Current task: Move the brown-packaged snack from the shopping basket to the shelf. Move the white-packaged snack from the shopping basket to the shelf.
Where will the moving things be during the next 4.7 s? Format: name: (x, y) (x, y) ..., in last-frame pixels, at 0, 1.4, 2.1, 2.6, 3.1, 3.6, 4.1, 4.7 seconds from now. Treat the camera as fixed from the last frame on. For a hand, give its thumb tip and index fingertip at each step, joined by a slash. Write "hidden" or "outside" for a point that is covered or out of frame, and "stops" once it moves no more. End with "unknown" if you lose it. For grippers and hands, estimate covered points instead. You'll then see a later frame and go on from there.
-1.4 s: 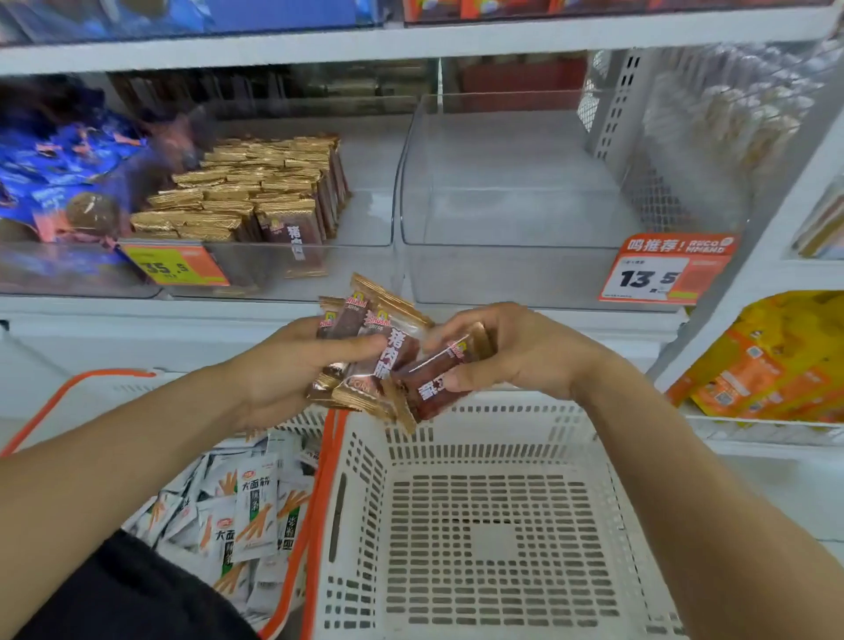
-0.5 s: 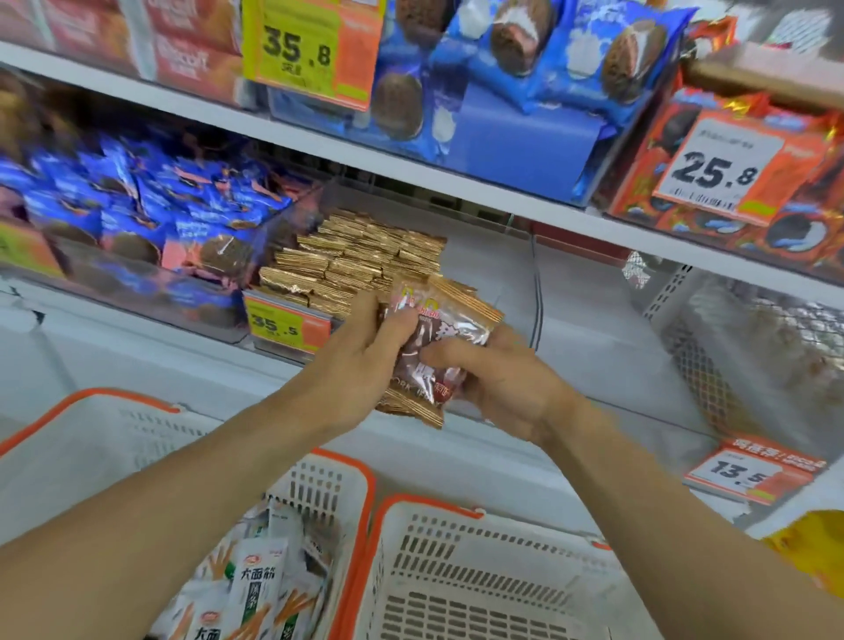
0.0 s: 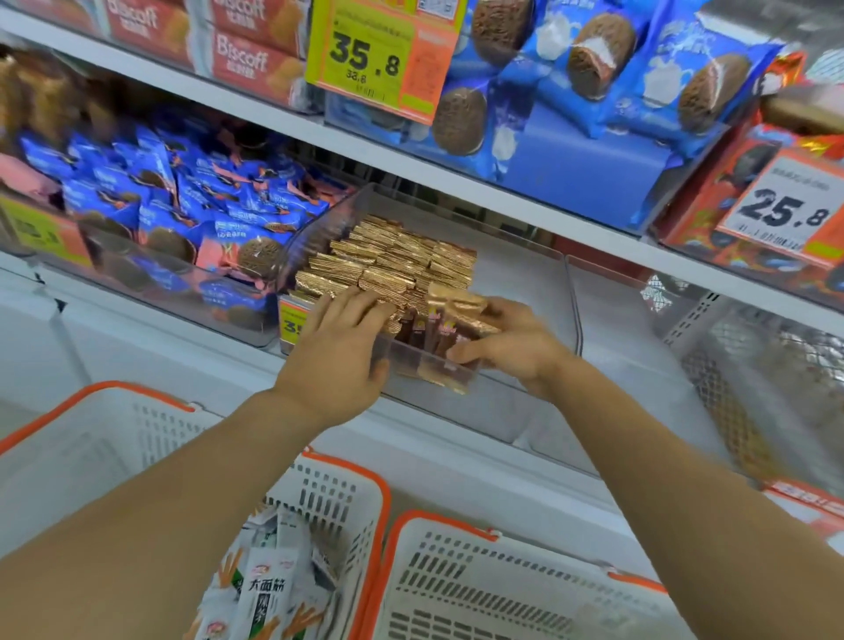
bunch of brown and gold snack packets: (451, 340) (420, 351) (412, 356) stops
white shopping basket with orange handles: (204, 528) (204, 528) (204, 528) (173, 589) outside outside stops
empty white shopping basket with orange handles: (521, 607) (521, 607) (521, 607) (521, 607) outside outside stops
left hand: (385, 360)/(388, 309) (400, 354)/(389, 295) (389, 389)/(392, 379) outside/(279, 613) outside/(423, 639) outside outside outside
right hand: (443, 362)/(459, 319) (400, 309)/(407, 318) (424, 482)/(419, 476) outside outside outside outside outside

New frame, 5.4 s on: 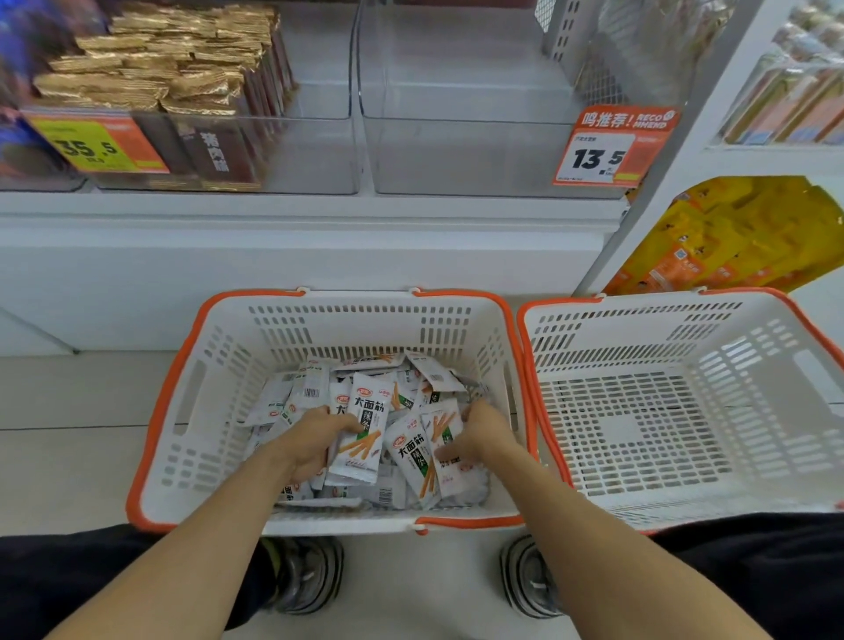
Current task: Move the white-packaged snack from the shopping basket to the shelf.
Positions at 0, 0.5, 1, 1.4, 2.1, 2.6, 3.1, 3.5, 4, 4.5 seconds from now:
bunch of white snack packets: (360, 429) (366, 434) (331, 410) (354, 387) (337, 426) (337, 406) (342, 379) (332, 403) (368, 404) (363, 379)
left hand: (362, 430)/(361, 423) (368, 434)/(378, 421) (344, 416)/(340, 409) (351, 395)/(355, 386) (365, 418)/(348, 414) (352, 395)/(353, 400) (341, 370)/(358, 372) (339, 388)/(346, 393) (383, 413)/(382, 410) (361, 371)/(377, 362)
right hand: (439, 456)/(453, 428) (412, 450)/(416, 418) (408, 477)/(415, 451) (395, 388)/(402, 380) (415, 425)/(421, 390) (409, 349)/(405, 352) (355, 383)/(377, 350) (438, 371)/(420, 345) (364, 376)/(396, 336) (361, 409)/(349, 389)

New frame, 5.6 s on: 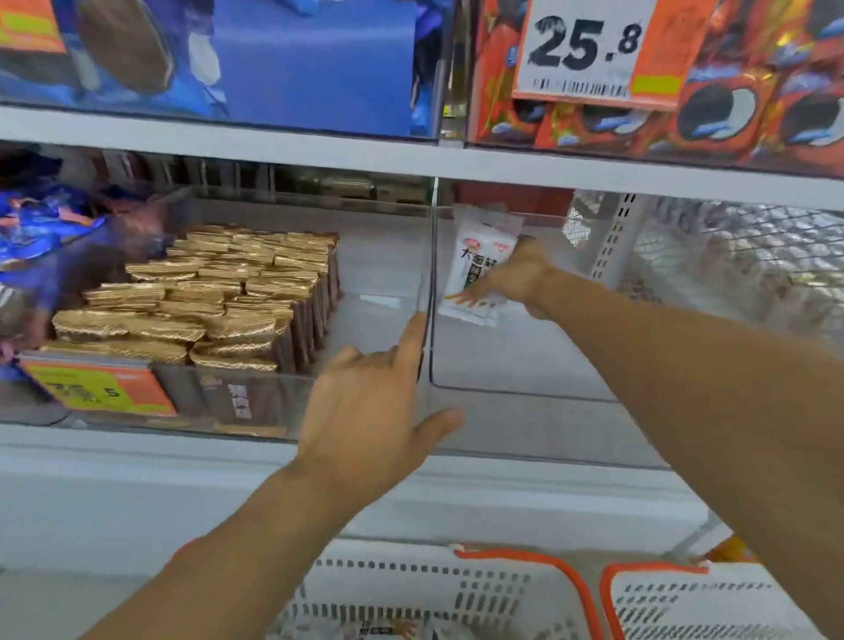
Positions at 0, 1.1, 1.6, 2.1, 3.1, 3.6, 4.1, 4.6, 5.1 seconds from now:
bunch of white snack packets: (477, 267) (462, 272) (453, 282) stops
left hand: (475, 404)/(428, 296) (461, 415)/(415, 321) (461, 410)/(410, 318) (423, 599)/(425, 554) outside outside outside outside outside
right hand: (465, 299)/(477, 273) (452, 298)/(472, 292) (490, 284)/(507, 258) outside outside outside outside outside outside

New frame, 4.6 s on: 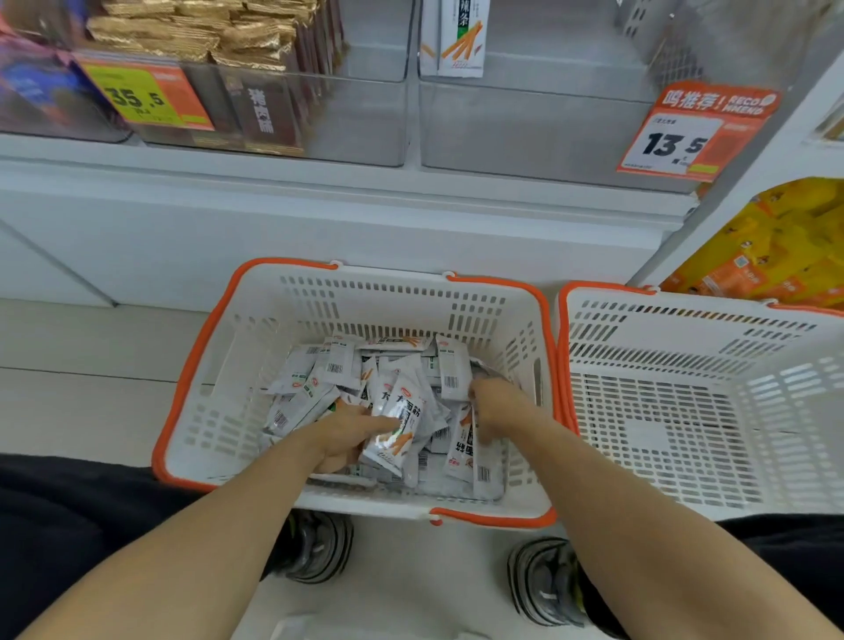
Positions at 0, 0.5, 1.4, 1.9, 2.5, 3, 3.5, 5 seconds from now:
bunch of white snack packets: (396, 422) (374, 358) (391, 388) (394, 421) (383, 388) (383, 396) (377, 391) (398, 333)
left hand: (408, 426)/(394, 430) (381, 362)/(391, 362) (410, 383)/(410, 386) (414, 439)/(411, 431) (411, 394)/(402, 397) (392, 395)/(390, 391) (384, 387)/(378, 384) (401, 305)/(388, 312)
right hand: (482, 431)/(473, 403) (418, 346)/(429, 344) (449, 405)/(432, 392) (459, 451)/(471, 396) (461, 338)/(475, 336) (451, 383)/(458, 379) (463, 375)/(466, 381) (402, 349)/(387, 323)

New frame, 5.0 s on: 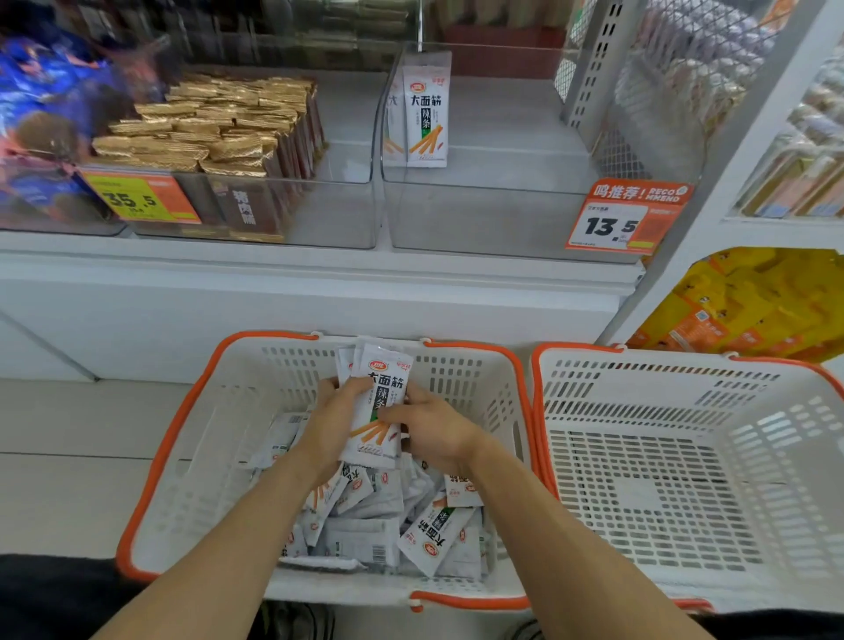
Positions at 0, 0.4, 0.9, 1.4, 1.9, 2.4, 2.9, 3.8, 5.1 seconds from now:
bunch of white snack packets: (376, 402) (448, 258) (459, 114) (434, 137) (433, 135) (432, 135) (425, 154) stops
bunch of white snack packets: hidden hidden hidden hidden hidden hidden hidden (389, 467) (353, 433)
left hand: (375, 376)/(366, 382) (413, 241)/(406, 215) (411, 203)/(374, 142) (408, 207)/(369, 147) (412, 205)/(372, 152) (409, 198)/(371, 149) (402, 205)/(367, 143) (389, 502)/(385, 488) (363, 401)/(368, 415)
right hand: (378, 420)/(362, 394) (419, 300)/(422, 258) (447, 153)/(458, 103) (412, 178)/(428, 145) (423, 167)/(440, 130) (417, 167)/(443, 132) (454, 137)/(455, 115) (427, 537)/(443, 493) (457, 398)/(464, 391)

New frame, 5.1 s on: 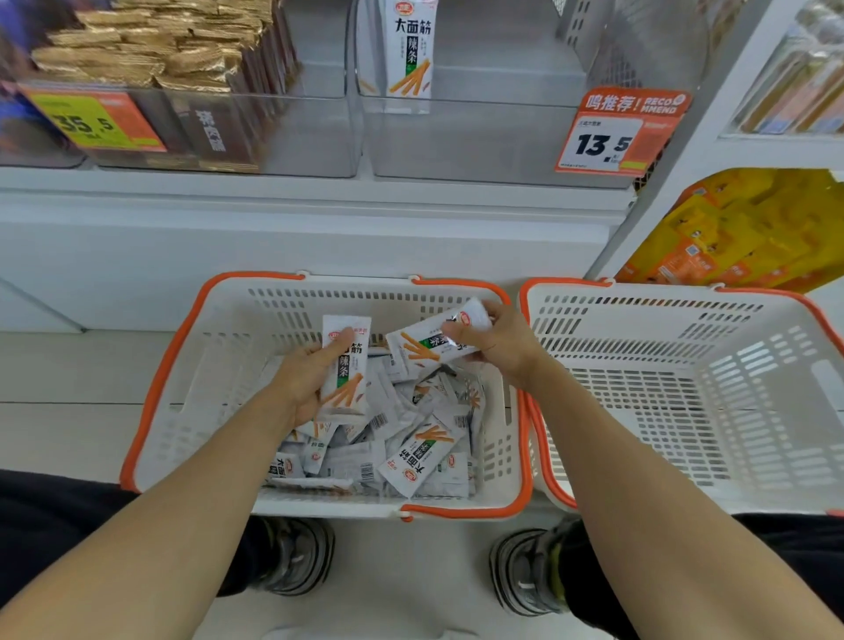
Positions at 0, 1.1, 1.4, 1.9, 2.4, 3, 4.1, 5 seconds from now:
bunch of white snack packets: (343, 368) (356, 433) (368, 405) (331, 427) (334, 411) (327, 403) (363, 376) (387, 275)
left hand: (351, 337)/(358, 352) (361, 423)/(364, 427) (359, 400)/(370, 404) (344, 416)/(341, 418) (342, 395)/(339, 402) (340, 402)/(338, 405) (364, 367)/(370, 379) (403, 249)/(372, 249)
right hand: (444, 330)/(451, 323) (432, 449)/(455, 425) (404, 381)/(416, 374) (395, 411)/(409, 394) (388, 365)/(389, 359) (372, 409)/(370, 400) (385, 336)/(381, 319) (378, 305)/(358, 281)

